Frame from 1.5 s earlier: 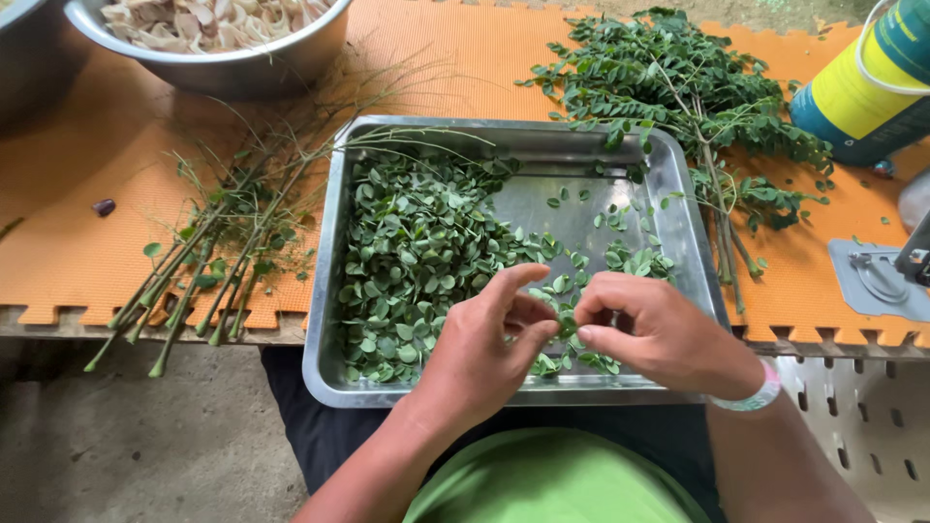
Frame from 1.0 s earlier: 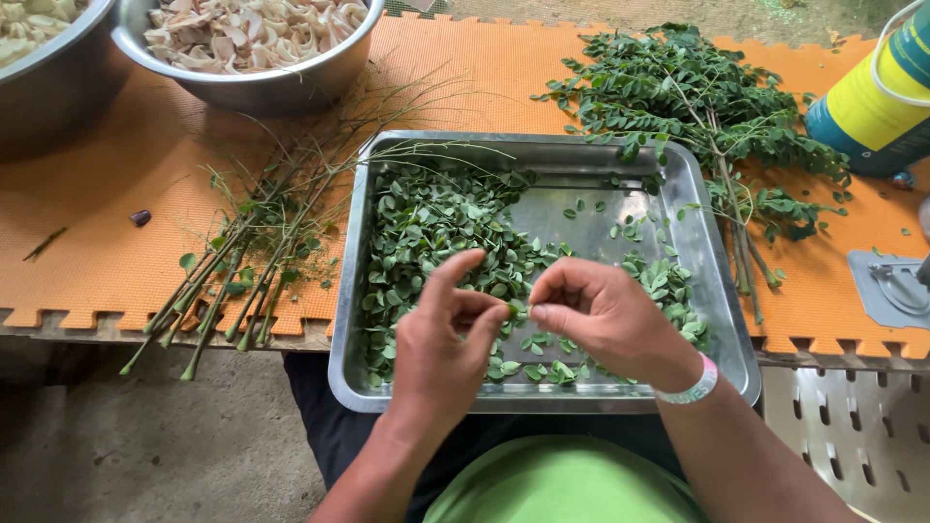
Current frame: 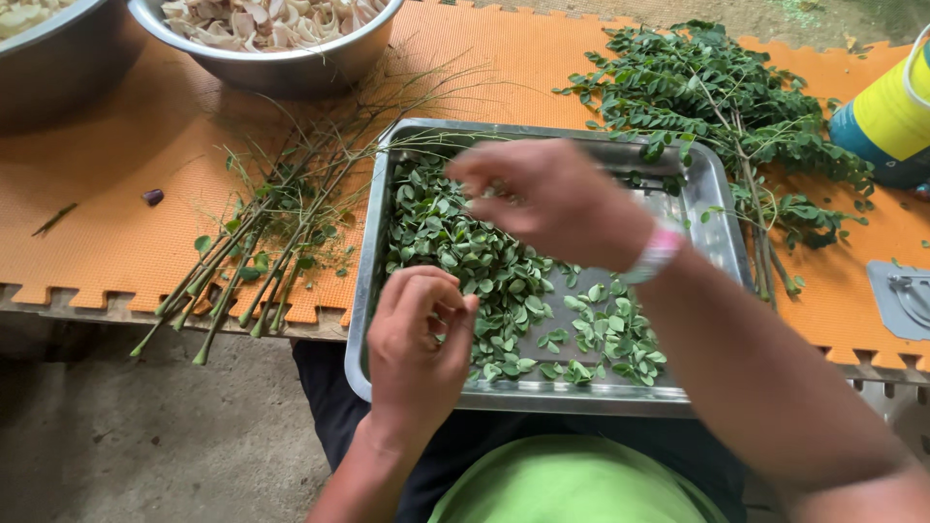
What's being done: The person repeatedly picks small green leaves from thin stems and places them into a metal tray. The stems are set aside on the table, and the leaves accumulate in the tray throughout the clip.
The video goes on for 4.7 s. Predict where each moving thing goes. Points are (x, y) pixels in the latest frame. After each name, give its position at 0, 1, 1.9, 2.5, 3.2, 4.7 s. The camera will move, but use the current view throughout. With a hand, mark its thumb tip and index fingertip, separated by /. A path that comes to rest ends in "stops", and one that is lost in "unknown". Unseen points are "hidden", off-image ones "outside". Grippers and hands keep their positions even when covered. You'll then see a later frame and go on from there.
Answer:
left hand: (473, 297)/(456, 304) (565, 322)/(563, 312) (626, 303)/(614, 278) (577, 301)/(561, 271) (574, 308)/(567, 302) (598, 310)/(589, 308)
right hand: (472, 209)/(465, 187) (675, 263)/(678, 260) (632, 283)/(629, 266) (632, 266)/(638, 252) (671, 269)/(667, 255) (670, 283)/(671, 279)

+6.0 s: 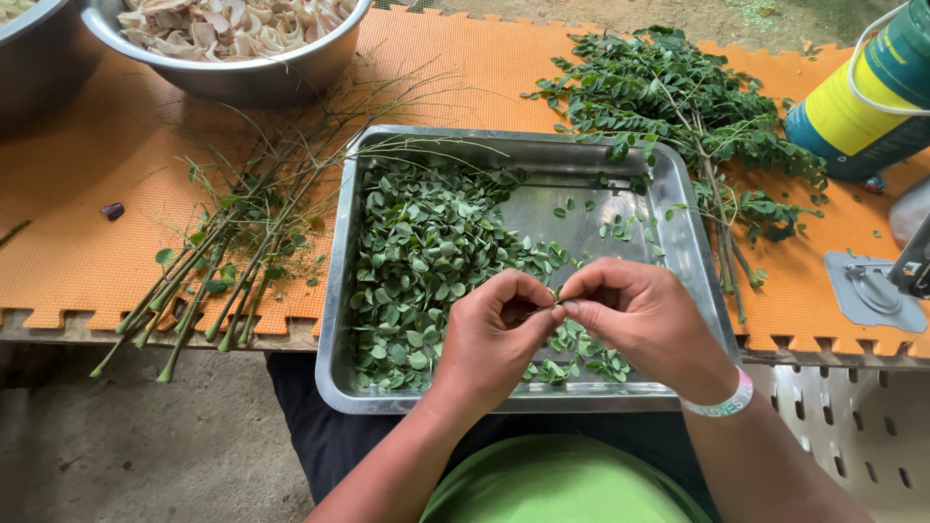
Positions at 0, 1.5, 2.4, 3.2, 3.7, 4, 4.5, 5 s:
left hand: (561, 314)/(549, 310) (534, 307)/(521, 302) (382, 278)/(381, 272) (334, 218)/(330, 212) (362, 238)/(356, 225) (367, 227)/(331, 180) (570, 338)/(552, 288) (557, 321)/(551, 300)
right hand: (572, 308)/(566, 302) (585, 316)/(579, 307) (545, 322)/(536, 305) (699, 315)/(696, 293) (668, 319)/(660, 311) (628, 310)/(611, 298) (574, 310)/(566, 300) (566, 306)/(567, 298)

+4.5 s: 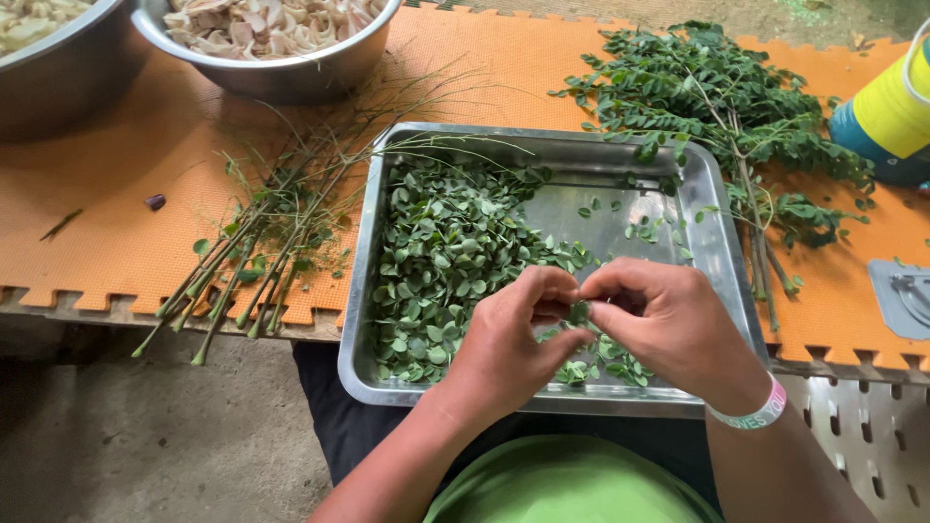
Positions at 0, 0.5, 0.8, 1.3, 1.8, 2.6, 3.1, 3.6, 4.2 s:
small green leaf sprig: (577, 311) (562, 307) (566, 307) (535, 302) (559, 300) hidden hidden hidden hidden
small green leaf sprig: hidden hidden hidden hidden hidden hidden (584, 292) (550, 309) (557, 309)
left hand: (590, 337)/(573, 286) (578, 319)/(572, 299) (561, 314)/(567, 300) (547, 310)/(548, 298) (568, 308)/(567, 287) (534, 305)/(538, 293) (332, 237)/(305, 197) (547, 317)/(545, 301) (545, 314)/(544, 300)
right hand: (595, 309)/(587, 299) (587, 304)/(588, 296) (592, 314)/(588, 311) (583, 312)/(580, 295) (578, 304)/(580, 297) (642, 311)/(637, 297) (595, 297)/(591, 295) (560, 315)/(557, 314) (565, 317)/(566, 316)

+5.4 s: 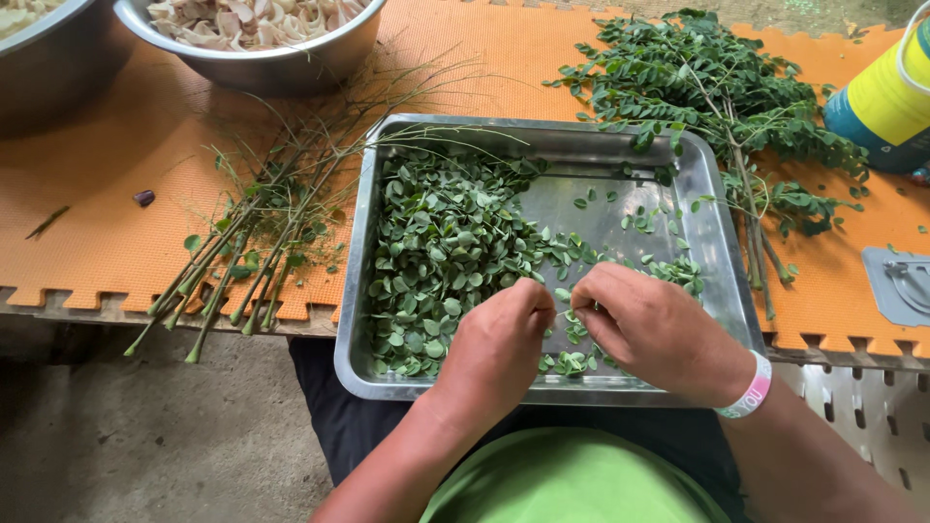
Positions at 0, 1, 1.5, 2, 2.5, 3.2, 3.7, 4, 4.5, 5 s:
left hand: (543, 313)/(543, 310) (425, 242)/(429, 239) (546, 304)/(543, 291) (566, 295)/(564, 278) (571, 305)/(560, 268) (567, 306)/(555, 261) (568, 308)/(557, 260) (567, 307)/(552, 256) (555, 312)/(544, 254) (553, 306)/(544, 284)
right hand: (586, 315)/(585, 302) (683, 278)/(677, 257) (646, 292)/(649, 281) (597, 311)/(590, 287) (582, 302)/(578, 307) (592, 314)/(585, 283) (599, 295)/(584, 286) (582, 307)/(573, 308) (583, 297)/(577, 304) (593, 292)/(585, 301)

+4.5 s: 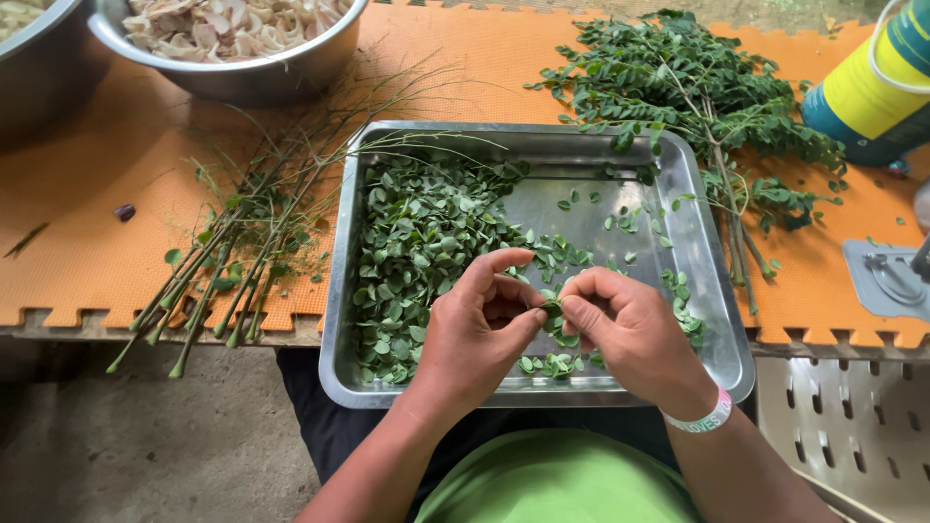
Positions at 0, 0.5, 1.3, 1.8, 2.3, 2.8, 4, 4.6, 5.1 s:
small green leaf sprig: (552, 307) (562, 298) (535, 275) hidden hidden hidden hidden hidden hidden
left hand: (541, 317)/(528, 258) (537, 310)/(529, 289) (504, 304)/(499, 297) (496, 302)/(490, 291) (474, 299)/(467, 292) (374, 250)/(336, 196) (473, 300)/(463, 300) (503, 308)/(495, 299) (500, 314)/(492, 306)
right hand: (568, 301)/(563, 308) (578, 296)/(571, 304) (544, 278)/(540, 277) (511, 298)/(507, 296) (562, 329)/(560, 313) (557, 302)/(558, 300) (537, 284)/(542, 279) (520, 322)/(522, 313) (521, 321)/(524, 315)

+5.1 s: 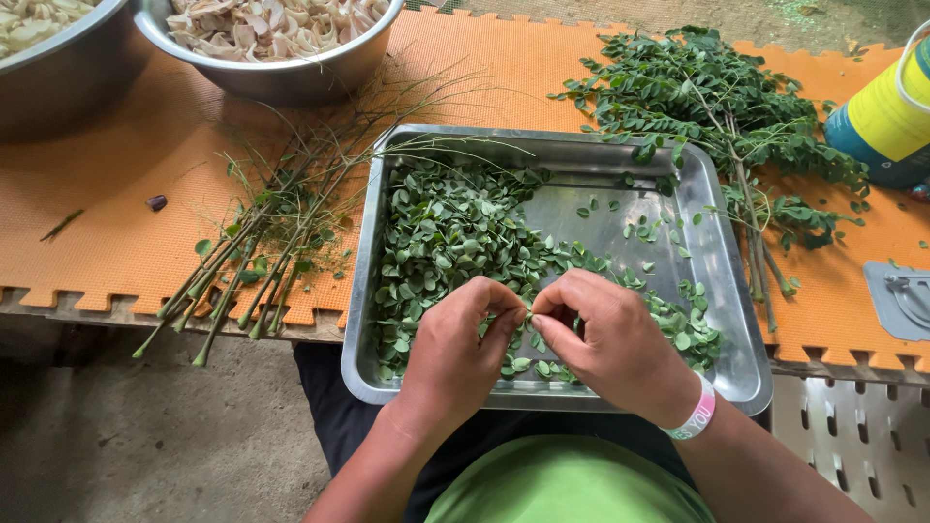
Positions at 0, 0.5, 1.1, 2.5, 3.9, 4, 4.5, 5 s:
small green leaf sprig: hidden hidden hidden hidden (519, 285) (505, 295) (481, 285) (498, 282)
left hand: (518, 313)/(511, 304) (459, 277)/(450, 274) (447, 280)/(434, 277) (572, 341)/(562, 319) (504, 297)/(473, 236) (498, 298)/(467, 236) (471, 297)/(441, 238) (475, 301)/(457, 250)
right hand: (539, 321)/(541, 314) (550, 309)/(551, 300) (532, 319)/(523, 302) (651, 337)/(642, 321) (512, 307)/(511, 289) (512, 301)/(511, 292) (544, 284)/(538, 265) (505, 290)/(503, 288)

